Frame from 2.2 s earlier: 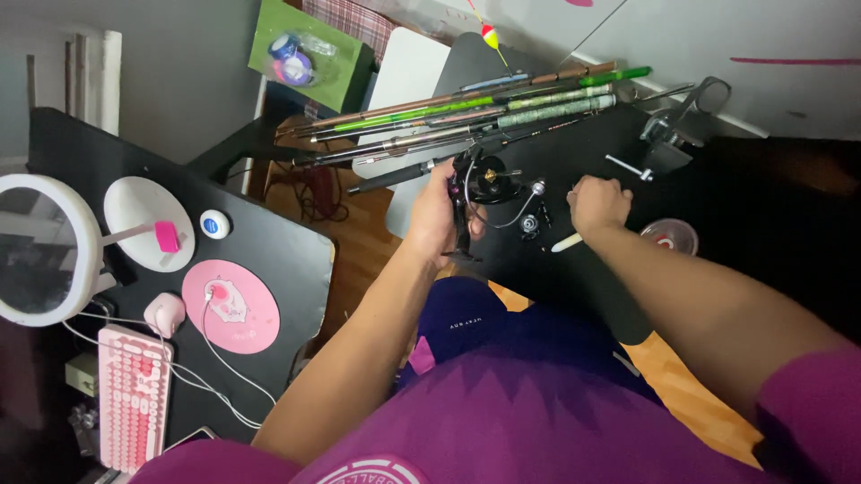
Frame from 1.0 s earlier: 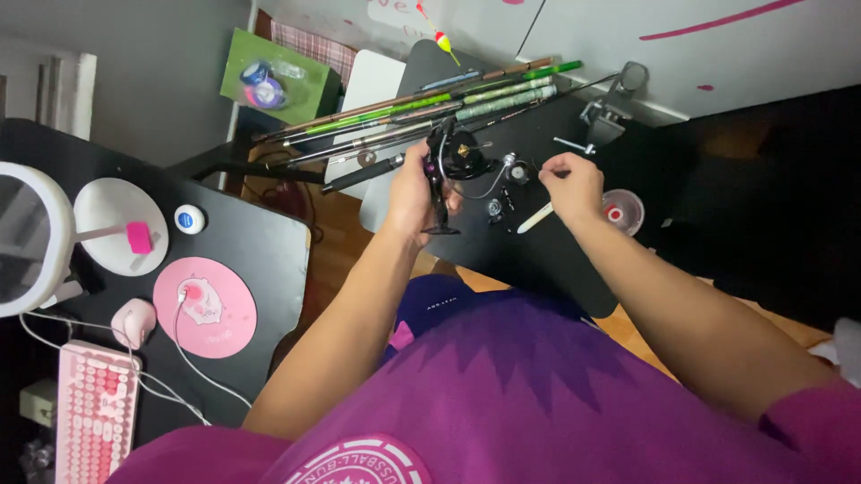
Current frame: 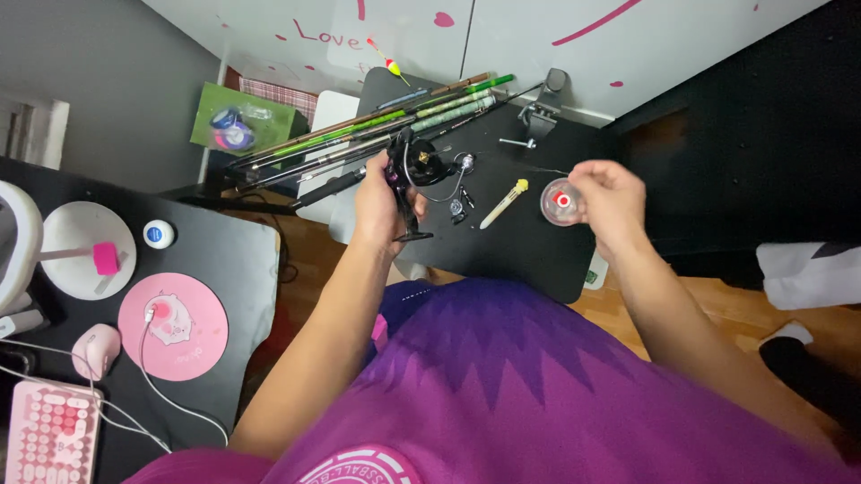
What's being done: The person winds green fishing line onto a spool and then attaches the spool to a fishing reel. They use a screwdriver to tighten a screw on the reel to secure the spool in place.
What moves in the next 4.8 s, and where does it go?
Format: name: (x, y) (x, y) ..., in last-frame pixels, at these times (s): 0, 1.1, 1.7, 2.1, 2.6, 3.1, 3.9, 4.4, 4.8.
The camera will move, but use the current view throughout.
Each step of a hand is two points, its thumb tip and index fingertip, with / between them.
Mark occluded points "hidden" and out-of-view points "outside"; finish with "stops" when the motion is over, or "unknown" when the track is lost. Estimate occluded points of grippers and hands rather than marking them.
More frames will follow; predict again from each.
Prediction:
black spinning fishing reel: (414, 167) (389, 170) (389, 169) (390, 168) (429, 149) (483, 109) (494, 105) stops
small silver toothed washer: hidden hidden hidden hidden hidden (579, 58) (565, 65) (562, 74) (588, 51)
piece of green fishing line: (541, 169) (492, 185) (500, 170) (505, 183) stops
left hand: (383, 151)/(407, 178) (359, 157)/(389, 177) (359, 159)/(386, 179) (362, 159)/(389, 179) (394, 134)/(423, 164) (437, 97)/(467, 138) (456, 85)/(476, 131) (452, 87)/(479, 131) (448, 79)/(476, 132)
right hand: (571, 180)/(570, 175) (551, 201)/(547, 195) (572, 189)/(568, 184) (560, 202)/(559, 198) (552, 137)/(546, 134) (590, 59)/(582, 57) (588, 51)/(565, 60) (581, 56)/(560, 67) (602, 49)/(583, 64)

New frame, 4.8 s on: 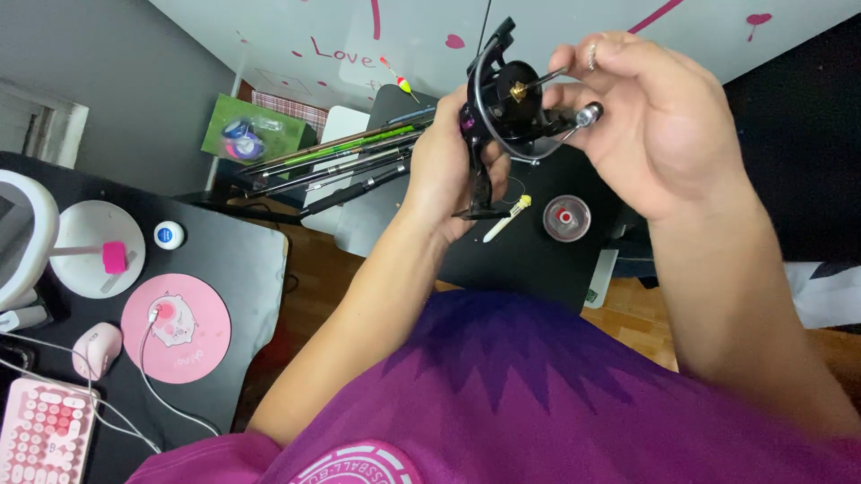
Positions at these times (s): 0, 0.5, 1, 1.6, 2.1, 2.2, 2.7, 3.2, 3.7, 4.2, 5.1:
black spinning fishing reel: (502, 108) (500, 108) (487, 106) (481, 109) (460, 125) (457, 126) (456, 109) (471, 112) (491, 96) (498, 99) (485, 91)
small silver toothed washer: (592, 56) (570, 72) (562, 72) (558, 82) (527, 116) (527, 117) (537, 106) (542, 97) (574, 63) stops
left hand: (460, 84)/(484, 134) (453, 84)/(481, 130) (437, 81)/(469, 120) (430, 84)/(462, 121) (414, 96)/(450, 129) (409, 96)/(443, 118) (387, 78)/(410, 92) (424, 78)/(449, 112) (455, 84)/(476, 134) (463, 77)/(494, 130) (423, 65)/(475, 104)
right hand: (606, 55)/(587, 68) (587, 63)/(572, 71) (575, 70)/(562, 70) (571, 76)/(555, 76) (539, 106)/(524, 109) (537, 107)/(523, 115) (549, 101)/(528, 109) (558, 89)/(541, 94) (595, 58)/(581, 66) (582, 58)/(582, 50) (582, 61)/(584, 52)

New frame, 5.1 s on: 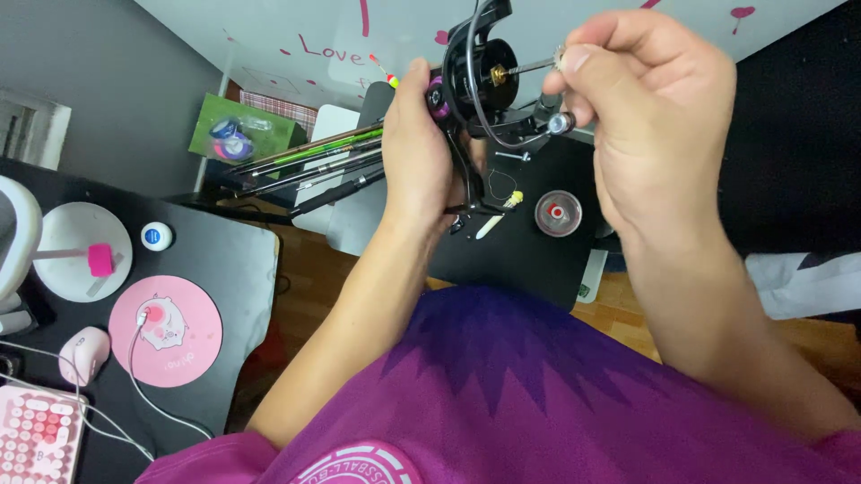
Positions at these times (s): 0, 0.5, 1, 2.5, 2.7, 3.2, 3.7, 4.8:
black spinning fishing reel: (475, 86) (482, 90) (473, 80) (494, 93) (497, 88) (488, 75) stops
small silver toothed washer: (560, 59) (564, 58) (564, 49) (563, 68) (566, 60) (575, 50) (582, 31) (534, 56)
left hand: (412, 61)/(465, 100) (422, 66)/(479, 117) (406, 57)/(462, 69) (451, 58)/(491, 111) (461, 57)/(496, 116) (436, 38)/(476, 95) (434, 38)/(481, 103) (431, 32)/(477, 87)
right hand: (572, 55)/(574, 45) (581, 52)/(581, 34) (572, 59)/(580, 33) (582, 73)/(587, 51) (591, 67)/(591, 43) (590, 56)/(598, 38) (601, 58)/(607, 47) (554, 66)/(558, 43)

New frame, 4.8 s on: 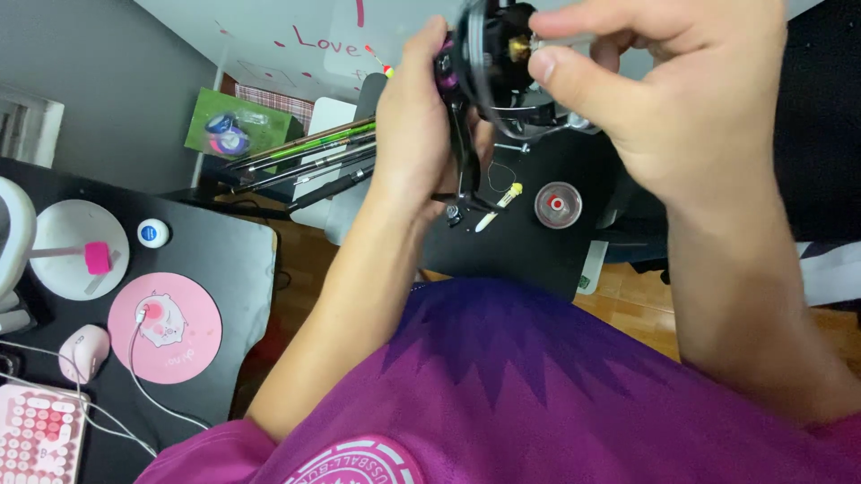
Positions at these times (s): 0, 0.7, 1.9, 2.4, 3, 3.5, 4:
black spinning fishing reel: (487, 65) (478, 75) (317, 40) (320, 14) outside outside (326, 4)
small silver toothed washer: (534, 44) (517, 61) (322, 19) outside outside outside outside
left hand: (428, 21)/(476, 78) (420, 36)/(469, 81) (289, 33)/(332, 62) (288, 7)/(333, 33) outside/(330, 19) outside/(325, 30) outside/(338, 30)
right hand: (555, 55)/(558, 31) (524, 76)/(535, 45) (469, 176)/(482, 155) (445, 222)/(454, 184) (451, 236)/(462, 187) (449, 237)/(453, 198) (459, 229)/(468, 197)

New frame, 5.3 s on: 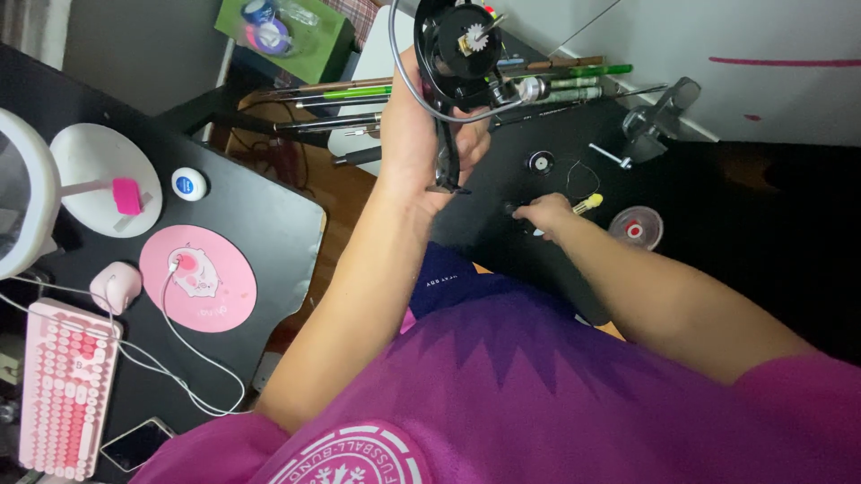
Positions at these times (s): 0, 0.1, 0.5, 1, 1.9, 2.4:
black spinning fishing reel: (459, 56) (456, 58) (453, 60) (450, 67) (505, 147) (589, 186)
small silver toothed washer: (475, 38) (472, 40) (469, 37) (470, 45) (527, 132) (628, 167)
black reel crank handle: hidden hidden (534, 214) (542, 210) (559, 262) (712, 284)
left hand: (413, 39)/(449, 102) (411, 42)/(445, 108) (406, 41)/(452, 95) (413, 44)/(457, 105) (469, 128)/(496, 183) (543, 158)/(582, 217)
right hand: (514, 216)/(527, 207) (521, 219)/(531, 207) (538, 210)/(534, 207) (549, 222)/(549, 212) (568, 253)/(550, 250) (677, 273)/(677, 257)

